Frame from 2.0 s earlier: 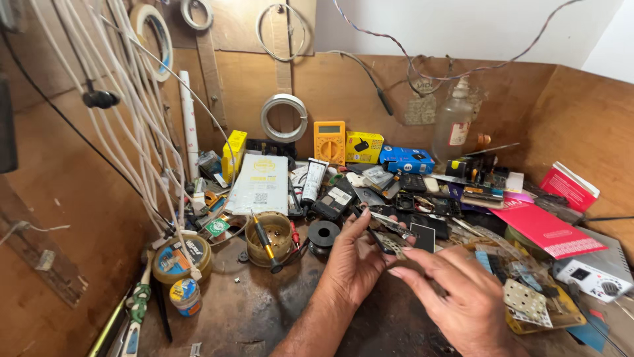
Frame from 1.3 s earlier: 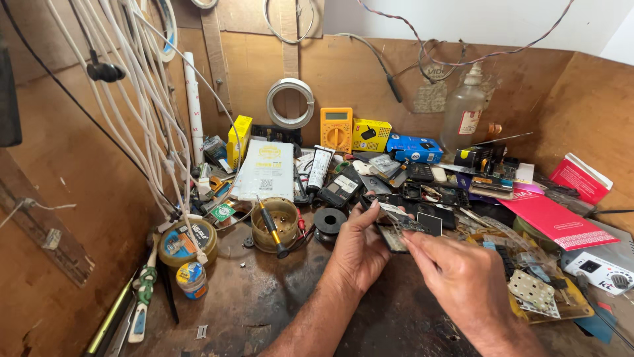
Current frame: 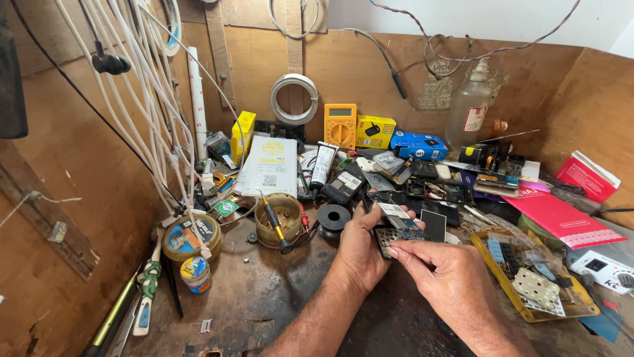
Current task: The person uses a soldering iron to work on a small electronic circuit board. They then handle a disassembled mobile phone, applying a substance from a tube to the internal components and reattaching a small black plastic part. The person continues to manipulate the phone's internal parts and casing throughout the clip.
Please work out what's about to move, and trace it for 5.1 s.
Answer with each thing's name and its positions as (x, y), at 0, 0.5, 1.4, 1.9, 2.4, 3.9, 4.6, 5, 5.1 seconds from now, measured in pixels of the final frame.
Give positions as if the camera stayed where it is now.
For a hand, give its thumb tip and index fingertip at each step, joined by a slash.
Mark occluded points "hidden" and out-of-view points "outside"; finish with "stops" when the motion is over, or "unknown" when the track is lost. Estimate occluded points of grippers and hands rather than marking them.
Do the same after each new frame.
opened mobile phone with blue circuit board: (395, 225) (394, 225) (388, 224) (396, 234) (407, 243) (414, 243) (419, 253) stops
left hand: (374, 203)/(386, 195) (371, 202)/(381, 190) (387, 207)/(393, 194) (395, 203)/(396, 201) (413, 218)/(401, 195) (411, 224)/(404, 207) (413, 231)/(414, 216) stops
right hand: (394, 253)/(397, 241) (427, 245)/(431, 234) (431, 239)/(427, 235) (417, 250)/(415, 263) (415, 248)/(414, 259) (419, 230)/(417, 230) (415, 225)/(411, 207) (428, 218)/(429, 214) (430, 218)/(430, 215)

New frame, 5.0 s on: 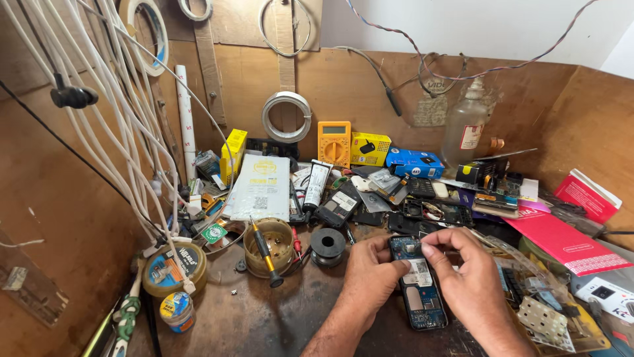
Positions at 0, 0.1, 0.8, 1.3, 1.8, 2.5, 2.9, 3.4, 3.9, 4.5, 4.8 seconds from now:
opened mobile phone with blue circuit board: (418, 283) (417, 283) (417, 284) (415, 283) (418, 287) (409, 266) (404, 276) (408, 279) (406, 272) (416, 295) (388, 267)
black plastic phone back frame: (434, 211) (434, 211) (434, 211) (434, 211) (434, 211) (434, 211) (434, 211) (434, 211) (429, 209) (402, 255) (402, 258)
left hand: (409, 265)/(411, 248) (409, 265)/(411, 248) (407, 266)/(411, 246) (408, 266)/(410, 246) (408, 266)/(411, 250) (398, 256)/(397, 242) (402, 258)/(394, 241) (405, 259)/(394, 236) (399, 256)/(392, 238) (363, 227)/(388, 233) (363, 227)/(385, 232)
right hand: (426, 249)/(427, 244) (429, 248)/(429, 244) (430, 245)/(427, 244) (432, 242)/(427, 233) (412, 246)/(420, 243) (409, 275)/(425, 252) (412, 277)/(422, 261) (443, 233)/(451, 228) (450, 219)/(443, 199) (420, 248)/(419, 237) (391, 276)/(416, 243)

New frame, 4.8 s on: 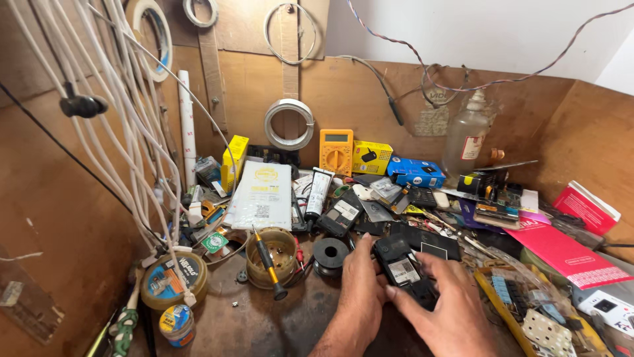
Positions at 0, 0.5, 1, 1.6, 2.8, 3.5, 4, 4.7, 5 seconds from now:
opened mobile phone with blue circuit board: (390, 280) (395, 285) (398, 287) (400, 287) (430, 301) (422, 297) (427, 297) (411, 275) (411, 275)
black plastic phone back frame: (404, 270) (411, 277) (413, 279) (413, 279) (433, 296) (423, 294) (428, 294) (412, 272) (412, 271)
left hand: (365, 238)/(387, 243) (369, 245)/(391, 243) (369, 244)/(392, 244) (372, 242)/(395, 246) (409, 258)/(404, 253) (401, 257)/(395, 251) (407, 257)/(405, 257) (391, 244)/(387, 242) (399, 253)/(391, 243)
right hand: (394, 290)/(419, 255) (402, 296)/(415, 252) (405, 300)/(419, 256) (405, 301)/(420, 259) (411, 247)/(412, 256) (406, 259)/(408, 260) (415, 259)/(413, 265) (428, 290)/(420, 281) (430, 290)/(423, 283)

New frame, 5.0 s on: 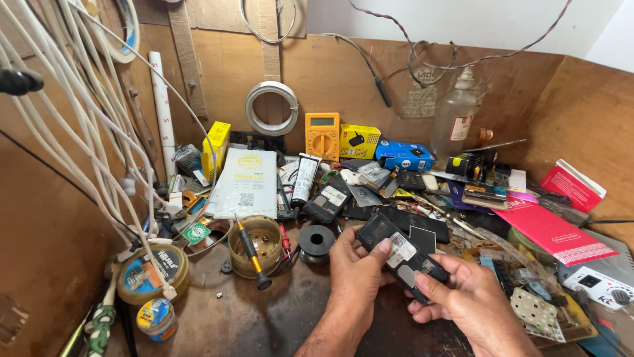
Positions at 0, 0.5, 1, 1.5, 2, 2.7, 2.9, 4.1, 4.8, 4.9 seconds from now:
opened mobile phone with blue circuit board: (400, 260) (406, 260) (411, 265) (404, 273) (401, 257) (396, 252) (397, 251) (390, 262) (374, 251) (375, 250)
black plastic phone back frame: (401, 256) (405, 258) (405, 267) (404, 271) (402, 254) (394, 252) (395, 251) (389, 257) (373, 247) (375, 247)
small blade tool with white, blue and yellow handle: hidden (444, 256) (444, 256) (444, 256) (444, 256) (444, 256) (444, 256) (444, 256) (403, 242) (409, 236)
small black LCD screen: (422, 240) (422, 240) (422, 240) (422, 240) (422, 240) (422, 240) (422, 240) (422, 240) (422, 240) (434, 247)
left hand: (387, 239)/(379, 228) (384, 224)/(384, 216) (381, 222)/(389, 223) (394, 227)/(395, 218) (379, 220)/(392, 211) (398, 234)/(390, 209) (401, 237)/(391, 207) (393, 237)/(375, 231) (370, 238)/(345, 216) (369, 237)/(343, 213)
right hand: (419, 275)/(413, 267) (426, 276)/(428, 267) (425, 292)/(435, 271) (423, 275)/(419, 271) (435, 271)/(431, 268) (401, 288)/(409, 289) (398, 283)/(409, 288) (479, 242)/(481, 242) (399, 242)/(408, 234) (401, 235)/(411, 230)

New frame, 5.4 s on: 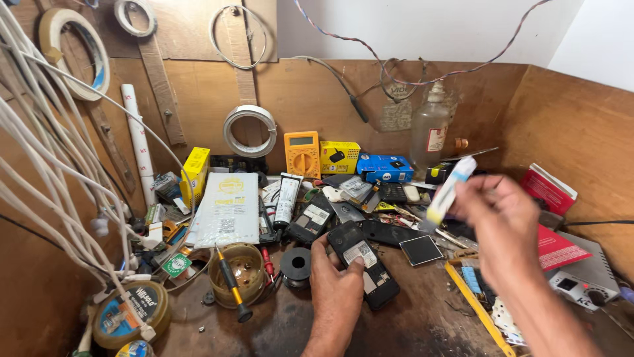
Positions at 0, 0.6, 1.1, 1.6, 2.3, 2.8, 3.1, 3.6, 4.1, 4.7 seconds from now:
opened mobile phone with blue circuit board: (364, 266) (369, 268) (368, 268) (365, 269) (367, 266) (364, 267) (363, 266) (371, 266) (372, 271) (386, 260)
black plastic phone back frame: (363, 263) (368, 265) (367, 265) (365, 266) (367, 262) (364, 264) (363, 263) (371, 263) (371, 269) (386, 258)
small blade tool with white, blue and yellow handle: (447, 195) (412, 266) (408, 268) (406, 270) (409, 267) (405, 277) (413, 284) (412, 287) (410, 281) (455, 259)
left hand: (358, 259)/(335, 235) (368, 262)/(341, 224) (367, 264)/(343, 225) (365, 264)/(342, 228) (362, 261)/(339, 227) (360, 261)/(339, 227) (357, 260)/(336, 227) (339, 236)/(373, 234) (349, 240)/(374, 240) (377, 267)/(365, 250)
right hand: (457, 189)/(458, 185) (402, 263)/(402, 245) (398, 264)/(399, 247) (392, 267)/(394, 248) (405, 269)/(405, 258) (404, 279)/(404, 263) (405, 275)/(398, 270) (415, 275)/(418, 264) (403, 283)/(416, 275) (447, 263)/(456, 264)

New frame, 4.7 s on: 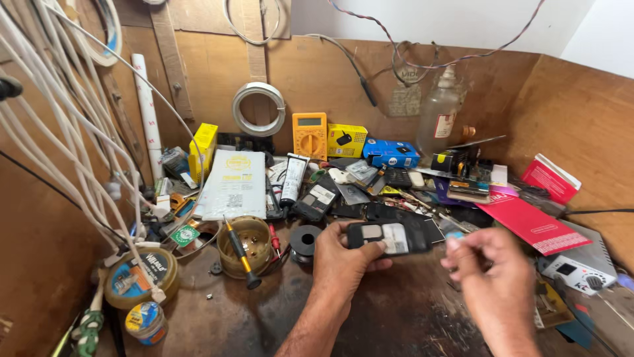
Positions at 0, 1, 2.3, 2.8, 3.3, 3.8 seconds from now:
opened mobile phone with blue circuit board: (388, 240) (386, 262) (389, 270) (379, 270) (387, 272) (386, 276)
black plastic phone back frame: (388, 238) (386, 260) (389, 270) (377, 269) (386, 271) (386, 274)
small blade tool with white, blue and yellow handle: (456, 241) (402, 236) (399, 235) (394, 245) (406, 249) (436, 270)
left hand: (379, 246)/(368, 231) (374, 242)/(373, 220) (356, 223)/(373, 218) (348, 228)/(366, 220) stops
right hand: (448, 244)/(455, 246) (400, 242)/(399, 229) (399, 241)/(399, 232) (385, 239)/(386, 226) (393, 240)/(389, 235) (407, 265)/(417, 247)

